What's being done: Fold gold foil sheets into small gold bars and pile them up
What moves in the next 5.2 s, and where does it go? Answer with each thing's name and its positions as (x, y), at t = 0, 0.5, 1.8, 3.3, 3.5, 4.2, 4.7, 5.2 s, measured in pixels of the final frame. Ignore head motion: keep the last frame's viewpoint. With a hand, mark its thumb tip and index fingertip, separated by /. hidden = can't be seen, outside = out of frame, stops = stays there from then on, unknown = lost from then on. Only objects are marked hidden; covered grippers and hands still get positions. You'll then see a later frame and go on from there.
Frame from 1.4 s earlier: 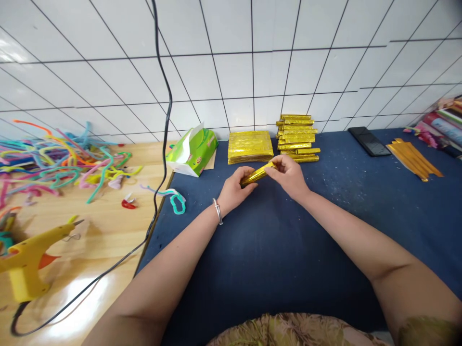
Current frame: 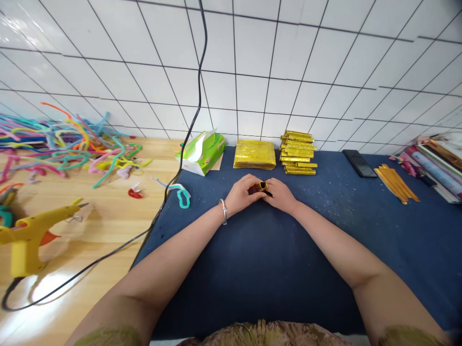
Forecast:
folded gold foil bar: (263, 186) (256, 183) (257, 180) (265, 173) (263, 171) (261, 172) stops
left hand: (265, 195)/(264, 187) (261, 192)/(259, 187) (259, 192)/(261, 186) (251, 179)/(246, 171) (250, 178)/(246, 173) (248, 176)/(246, 175) (247, 176)/(243, 178) (249, 180)/(245, 168)
right hand: (261, 195)/(261, 192) (258, 195)/(259, 190) (266, 191)/(261, 182) (280, 176)/(278, 176) (280, 175)/(277, 176) (279, 175)/(276, 177) (280, 175)/(277, 178) (274, 182)/(274, 174)

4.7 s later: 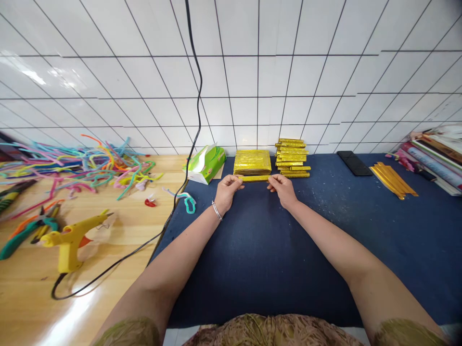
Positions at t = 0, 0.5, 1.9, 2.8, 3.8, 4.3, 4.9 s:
folded gold foil bar: (255, 178) (256, 180) (253, 190) (316, 155) (293, 145) (288, 147) hidden
left hand: (242, 181)/(240, 183) (244, 185)/(240, 174) (255, 197)/(258, 195) (258, 200)/(261, 194) (257, 199)/(260, 193) stops
right hand: (271, 178)/(270, 181) (268, 185)/(268, 178) (254, 195)/(253, 189) (319, 160)/(316, 154) (305, 150)/(302, 144) (294, 153)/(292, 149) (251, 165)/(252, 163)

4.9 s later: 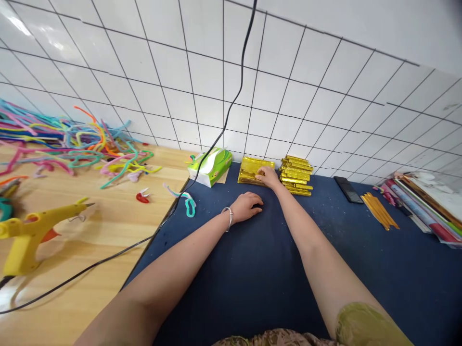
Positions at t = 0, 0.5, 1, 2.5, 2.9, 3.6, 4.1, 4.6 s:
gold foil sheet with tan backing: (255, 168) (255, 165) (267, 195) stops
left hand: (262, 211)/(264, 206) (261, 207)/(263, 203) (244, 184)/(245, 173) (254, 194)/(249, 184) (250, 194)/(250, 189) (255, 198)/(255, 191) (252, 194)/(253, 192) (249, 191)/(250, 193)
right hand: (258, 176)/(258, 174) (266, 165)/(265, 166) (276, 190)/(274, 189) (280, 207)/(281, 187) (276, 204)/(270, 199) (278, 197)/(274, 198) (278, 198)/(276, 197) (280, 197)/(281, 188)

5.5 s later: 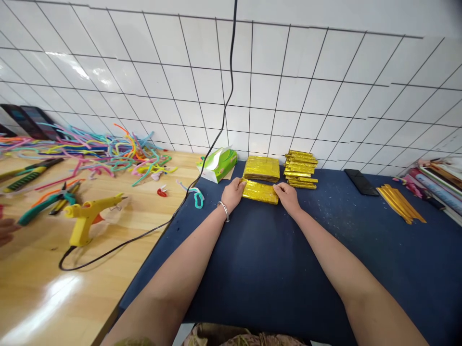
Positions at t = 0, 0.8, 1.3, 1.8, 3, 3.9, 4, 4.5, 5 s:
gold foil sheet with tan backing: (260, 192) (261, 201) (255, 200) stops
left hand: (245, 182)/(243, 186) (250, 198)/(253, 197) (254, 202)/(254, 194) (250, 205)/(254, 196) (250, 201)/(255, 192) (252, 203)/(247, 187) (251, 201)/(246, 187) (245, 198)/(242, 187) (241, 199)/(241, 186)
right hand: (276, 186)/(277, 193) (271, 195)/(273, 197) (257, 201)/(257, 190) (253, 221)/(260, 202) (251, 208)/(258, 195) (261, 215)/(268, 199) (261, 215)/(268, 199) (272, 207)/(272, 199) (273, 207)/(276, 196)

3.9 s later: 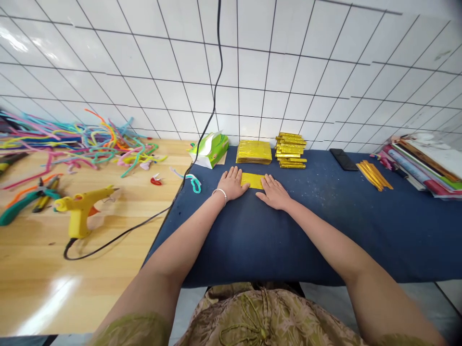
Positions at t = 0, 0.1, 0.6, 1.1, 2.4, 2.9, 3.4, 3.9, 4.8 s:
left hand: (248, 184)/(242, 170) (247, 183)/(241, 170) (241, 180)/(237, 170) (238, 182)/(236, 170) (227, 189)/(227, 189) (228, 186)/(228, 187) (229, 183)/(230, 184) (230, 183)/(231, 181) (238, 182)/(240, 183)
right hand: (258, 194)/(262, 179) (258, 193)/(263, 179) (267, 186)/(267, 179) (268, 186)/(270, 176) (267, 194)/(261, 192) (260, 195)/(260, 197) (262, 189)/(266, 193) (262, 190)/(266, 188) (262, 188)/(261, 176)

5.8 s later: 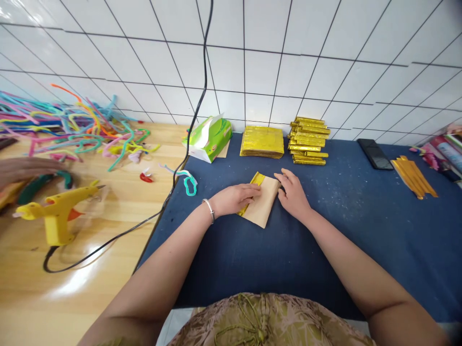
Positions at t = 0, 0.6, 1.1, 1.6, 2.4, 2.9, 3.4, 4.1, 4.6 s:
gold foil sheet with tan backing: (260, 199) (256, 198) (253, 197) (252, 193) (252, 193) (253, 192) (255, 191) (245, 192) (246, 194)
left hand: (251, 199)/(264, 195) (248, 192)/(254, 187) (246, 190)/(249, 192) (248, 191)/(251, 193) (245, 198)/(246, 194) (244, 198)/(246, 193) (247, 198)/(254, 196) (271, 230)/(260, 198) (244, 230)/(240, 203)
right hand: (283, 190)/(275, 175) (283, 192)/(273, 180) (278, 193)/(271, 192) (269, 192)/(267, 193) (265, 189)/(265, 184) (270, 190)/(268, 182) (270, 189)/(267, 184) (263, 194)/(257, 183) unknown

